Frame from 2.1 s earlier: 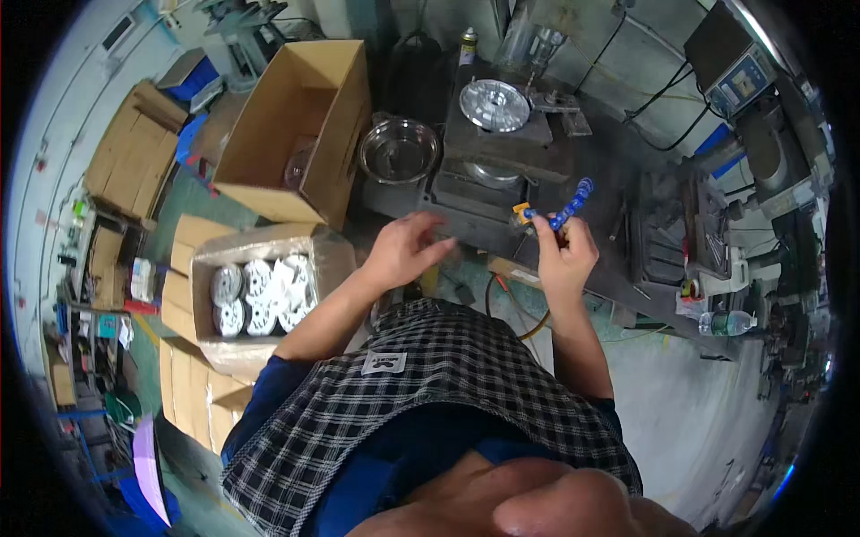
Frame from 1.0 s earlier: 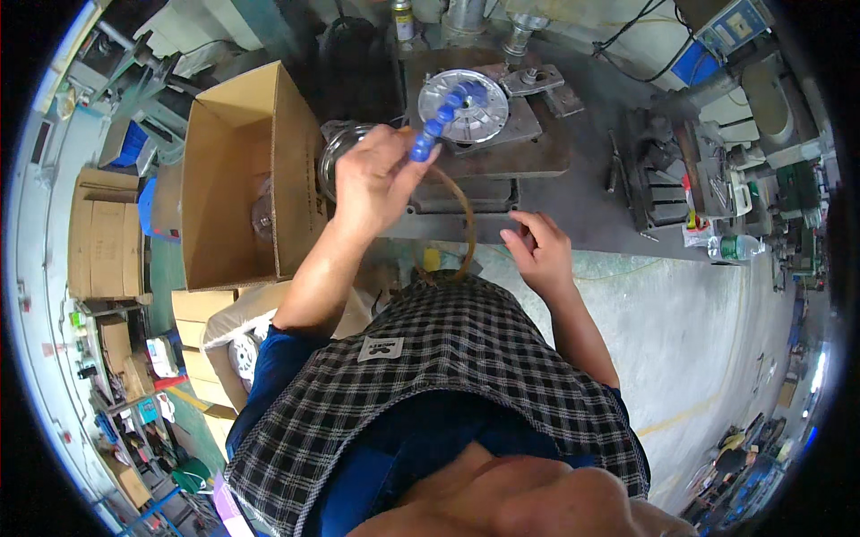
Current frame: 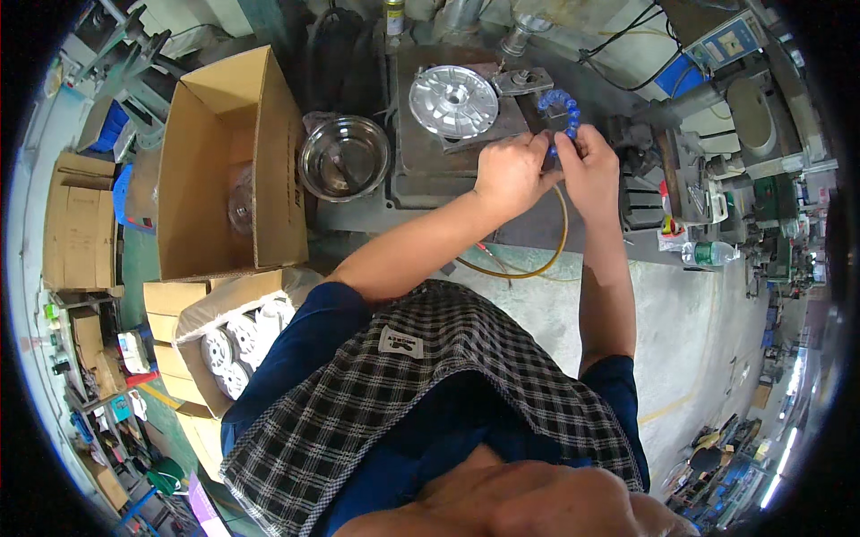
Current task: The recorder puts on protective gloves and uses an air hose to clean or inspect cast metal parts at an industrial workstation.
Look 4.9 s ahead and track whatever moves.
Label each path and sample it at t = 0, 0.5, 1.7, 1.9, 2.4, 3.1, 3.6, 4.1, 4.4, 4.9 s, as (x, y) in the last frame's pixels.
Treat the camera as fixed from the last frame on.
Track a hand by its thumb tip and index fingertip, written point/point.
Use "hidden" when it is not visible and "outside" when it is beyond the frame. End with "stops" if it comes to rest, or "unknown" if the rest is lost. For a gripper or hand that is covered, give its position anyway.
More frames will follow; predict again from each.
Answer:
blue segmented flexible air nozzle: (571, 115) (568, 115) (576, 128) (577, 121) (539, 142) (539, 153) (568, 163) (551, 165) (550, 167) (544, 162)
orange-brown air hose: (554, 255) (544, 267) (564, 230) (569, 230) (560, 224) (564, 220) (563, 227) (557, 228) stops
left hand: (554, 170)/(547, 139) (434, 252)/(430, 234) (517, 174)/(500, 175) (516, 166)/(495, 163) (530, 158)/(514, 155) (534, 160)/(511, 154) (498, 155)/(483, 157) (500, 140)/(476, 156) (499, 141)/(473, 148) (492, 136)/(468, 135)
right hand: (559, 135)/(573, 149) (559, 128)/(577, 142) (561, 157)/(575, 138) (552, 130)/(565, 107) (561, 152)/(549, 133) (558, 161)/(544, 140) (563, 176)/(552, 136) (551, 174)/(546, 156) stops

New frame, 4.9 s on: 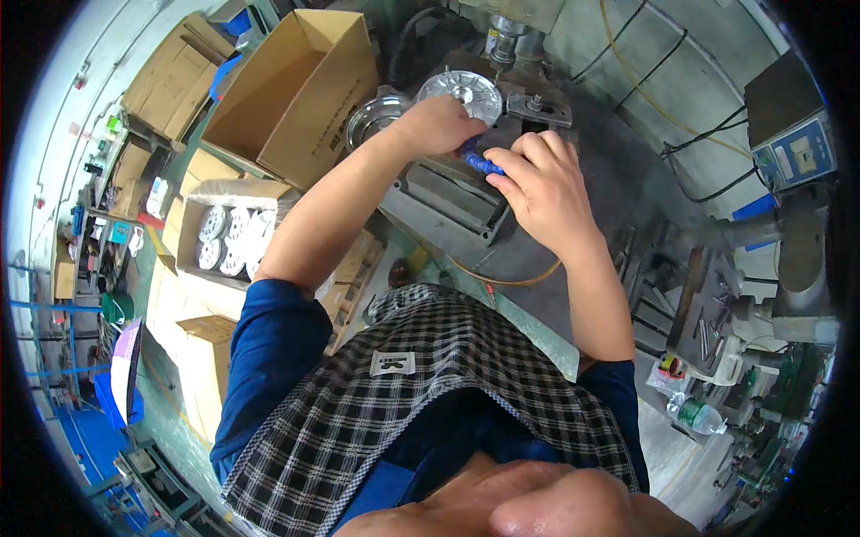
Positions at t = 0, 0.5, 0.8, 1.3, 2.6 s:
blue segmented flexible air nozzle: (476, 160) (478, 153) (483, 138) stops
orange-brown air hose: (527, 282) (522, 283) (554, 266) stops
left hand: (480, 145)/(465, 140) (483, 126)/(460, 144) (444, 87)/(430, 132) (363, 289)/(349, 299) (381, 340)/(384, 321)
right hand: (492, 182)/(495, 160) (493, 173)/(494, 149) (609, 194)/(631, 156) (489, 317)/(486, 314) (459, 382)/(468, 378)

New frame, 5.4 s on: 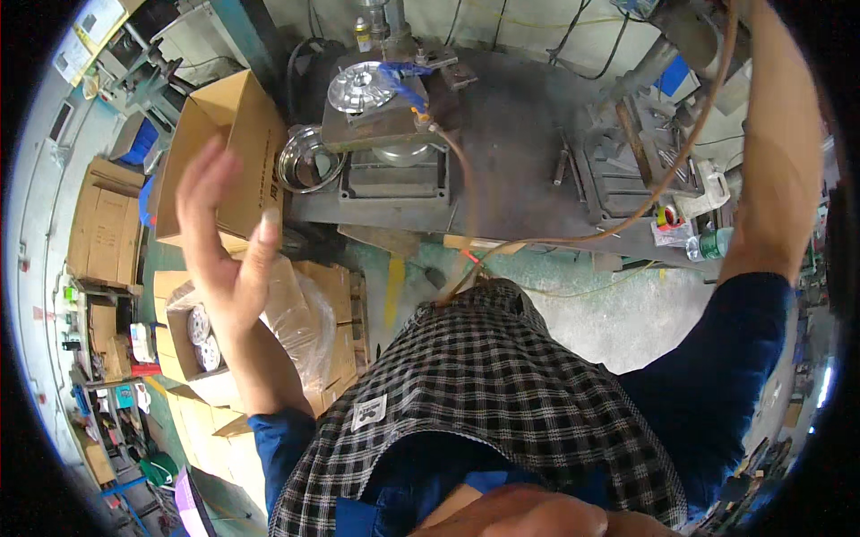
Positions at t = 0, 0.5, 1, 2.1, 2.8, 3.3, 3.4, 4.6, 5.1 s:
orange-brown air hose: hidden (553, 127) (492, 192) (353, 163) (344, 169) (347, 160) (351, 153) (350, 110) (407, 175)
left hand: (275, 212)/(233, 157) (418, 173)/(395, 148) outside outside outside outside stops

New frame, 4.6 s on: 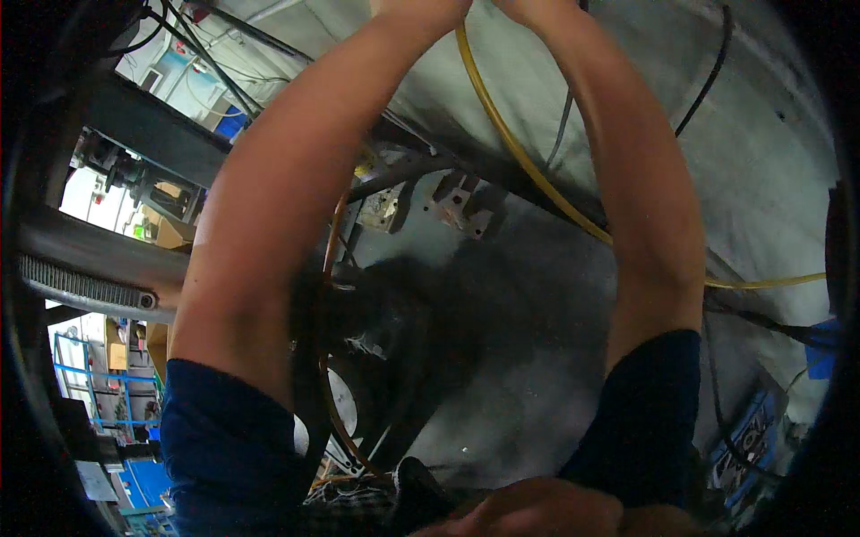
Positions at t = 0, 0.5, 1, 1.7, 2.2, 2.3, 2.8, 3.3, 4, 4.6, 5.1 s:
blue segmented flexible air nozzle: (178, 487) (178, 487) (178, 487) (178, 487) (207, 474) (211, 477) (218, 477) (216, 494) (225, 507) (230, 512) (232, 506)
orange-brown air hose: (327, 289) (347, 416) (370, 460) (412, 524) stops
left hand: outside outside outside/(596, 449) outside (261, 499)/(254, 478) (267, 495)/(260, 477) (275, 496)/(268, 481) (271, 492)/(266, 478) (262, 494)/(246, 469) (285, 497)/(273, 479) (285, 491)/(271, 479)
right hand: outside (508, 7)/outside (603, 270)/(657, 186) outside (250, 479)/(267, 467) (251, 484)/(280, 476) (253, 466)/(250, 448) (214, 443)/(214, 433) (276, 491)/(268, 472) (281, 492)/(292, 483) (271, 480)/(284, 478)

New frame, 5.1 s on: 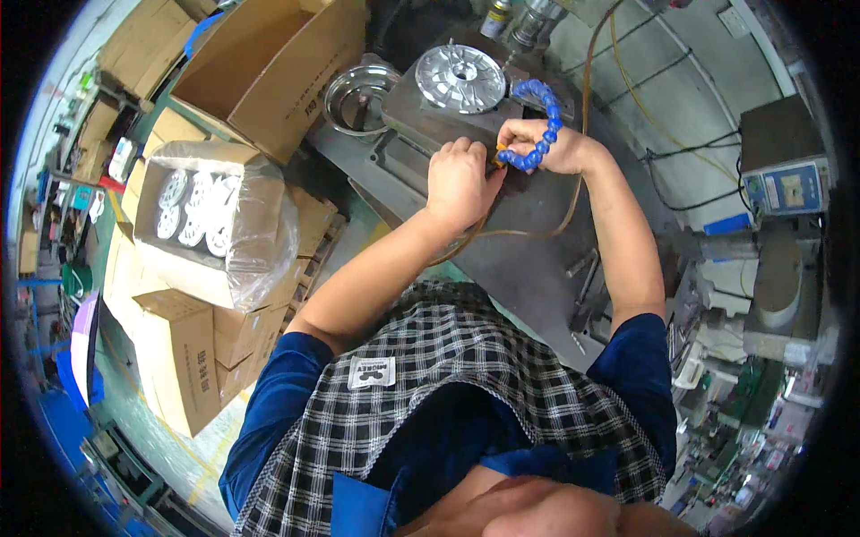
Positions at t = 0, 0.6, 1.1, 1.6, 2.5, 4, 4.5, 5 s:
blue segmented flexible air nozzle: (554, 121) (535, 111) (557, 115) (571, 114) (553, 119) (572, 121) stops
left hand: (499, 172)/(479, 163) (497, 170)/(480, 163) (501, 170)/(484, 156) (503, 170)/(490, 160) (503, 173)/(480, 164) (360, 237)/(355, 150) (287, 101)/(374, 104) (359, 230)/(382, 158)
right hand: (503, 148)/(504, 153) (487, 142)/(507, 157) (487, 141)/(531, 161) (502, 155)/(521, 162) (537, 125)/(552, 156) (345, 182)/(335, 122) (523, 194)/(431, 111) (383, 171)/(390, 117)

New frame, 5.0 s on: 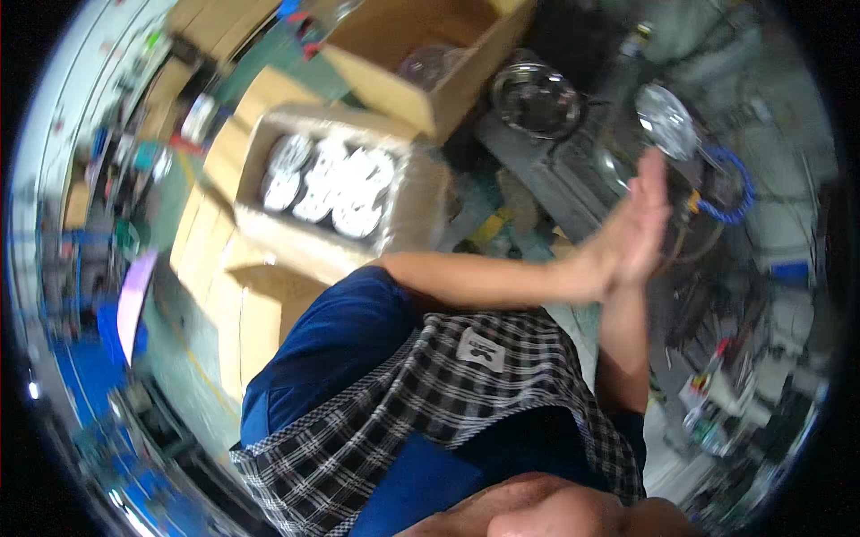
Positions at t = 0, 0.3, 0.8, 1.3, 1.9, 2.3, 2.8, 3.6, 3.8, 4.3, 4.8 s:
white work glove: (352, 179) (352, 179) (352, 179) (352, 179) (352, 179) (352, 179) (352, 179) (362, 169) (363, 178) (372, 149) (475, 195)
white work glove: (365, 189) (365, 189) (365, 189) (365, 189) (365, 189) (365, 189) (365, 189) (365, 189) (361, 196) (406, 175) (559, 298)
left hand: (628, 253)/(636, 187) (577, 158)/(567, 123) (547, 213)/(522, 173) (505, 378)/(509, 351) (530, 401)/(528, 364) (485, 406)/(479, 385) (511, 415)/(534, 375) (369, 186)/(362, 151) (356, 185)/(355, 175) (371, 183)/(365, 173) (430, 181)/(472, 164)
right hand: (661, 209)/(644, 152) (626, 219)/(578, 171) (656, 263)/(605, 235) (552, 375)/(540, 359) (575, 382)/(568, 382) (593, 425)/(573, 404) (576, 403)/(562, 376) (543, 330)/(539, 305) (531, 341)/(536, 311) (437, 237)/(460, 168) (588, 278)/(576, 287)

